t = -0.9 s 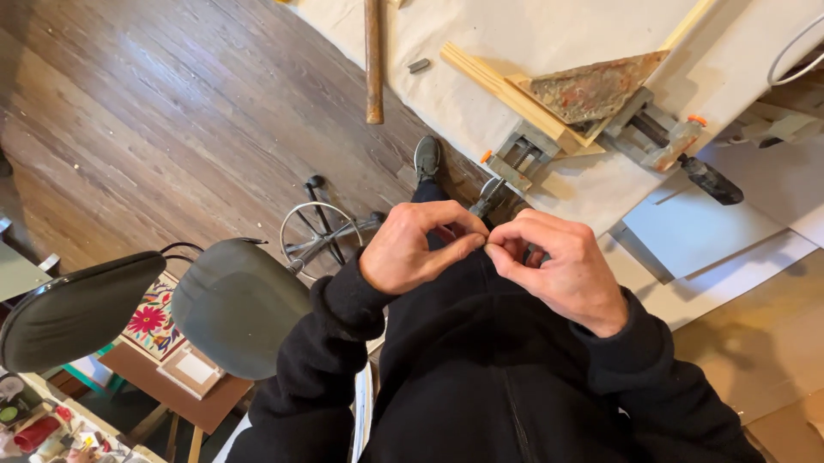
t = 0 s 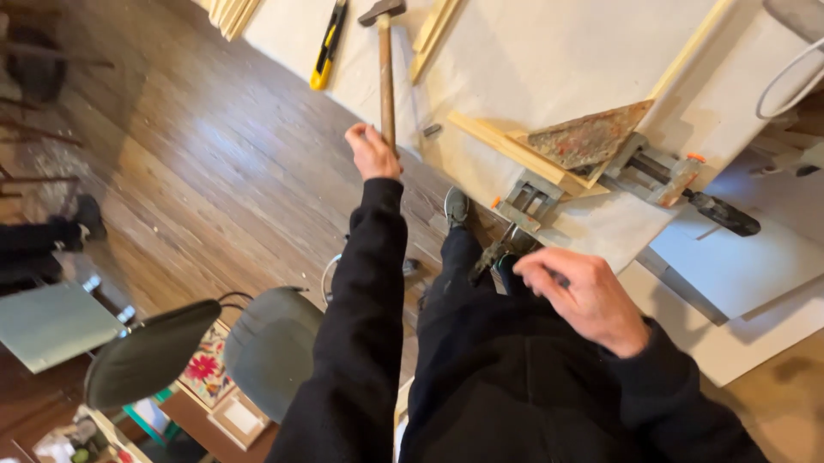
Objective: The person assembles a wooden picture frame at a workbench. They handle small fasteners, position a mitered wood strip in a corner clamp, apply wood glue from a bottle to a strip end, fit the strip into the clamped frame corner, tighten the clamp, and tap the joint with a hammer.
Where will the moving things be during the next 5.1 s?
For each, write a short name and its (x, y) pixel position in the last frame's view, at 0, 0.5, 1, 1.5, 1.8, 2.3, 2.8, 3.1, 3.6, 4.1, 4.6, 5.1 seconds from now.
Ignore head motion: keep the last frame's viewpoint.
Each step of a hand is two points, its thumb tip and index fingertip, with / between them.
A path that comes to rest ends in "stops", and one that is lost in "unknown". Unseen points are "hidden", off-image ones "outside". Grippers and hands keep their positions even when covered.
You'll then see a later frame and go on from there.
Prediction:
hammer with wooden handle: (386, 71) (671, 133) (662, 148) (649, 148) (649, 149) (646, 148) (644, 147) (641, 149) (642, 150) (676, 189) (670, 258) (665, 258)
left hand: (367, 123)/(367, 125) (576, 219)/(578, 211) (595, 190)/(599, 179) (590, 189)/(592, 178) stops
right hand: (525, 271)/(522, 268) (627, 156)/(613, 130) (613, 187)/(636, 181) (610, 184)/(629, 181) (609, 182)/(629, 181) (609, 181)/(628, 180) (609, 182)/(628, 181) (610, 181)/(628, 181) (611, 181)/(630, 182) (642, 220)/(661, 224) (643, 283)/(664, 287) (645, 290)/(663, 281)

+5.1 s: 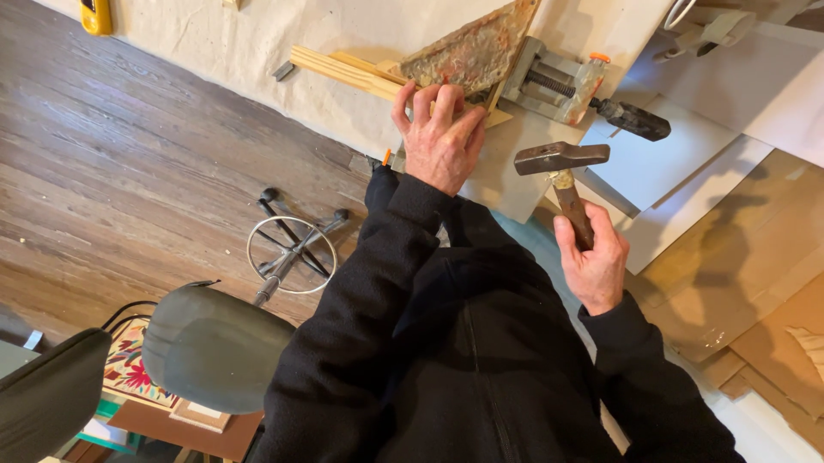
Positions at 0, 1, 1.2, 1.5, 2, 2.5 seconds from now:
hammer with wooden handle: (566, 194) (555, 178) (552, 177) (538, 166) (528, 155) (545, 161)
right hand: (560, 219)/(575, 205) (558, 213)/(570, 183) (554, 215)/(565, 178) (546, 210)/(555, 166) (534, 199)/(541, 157) (553, 208)/(563, 170)

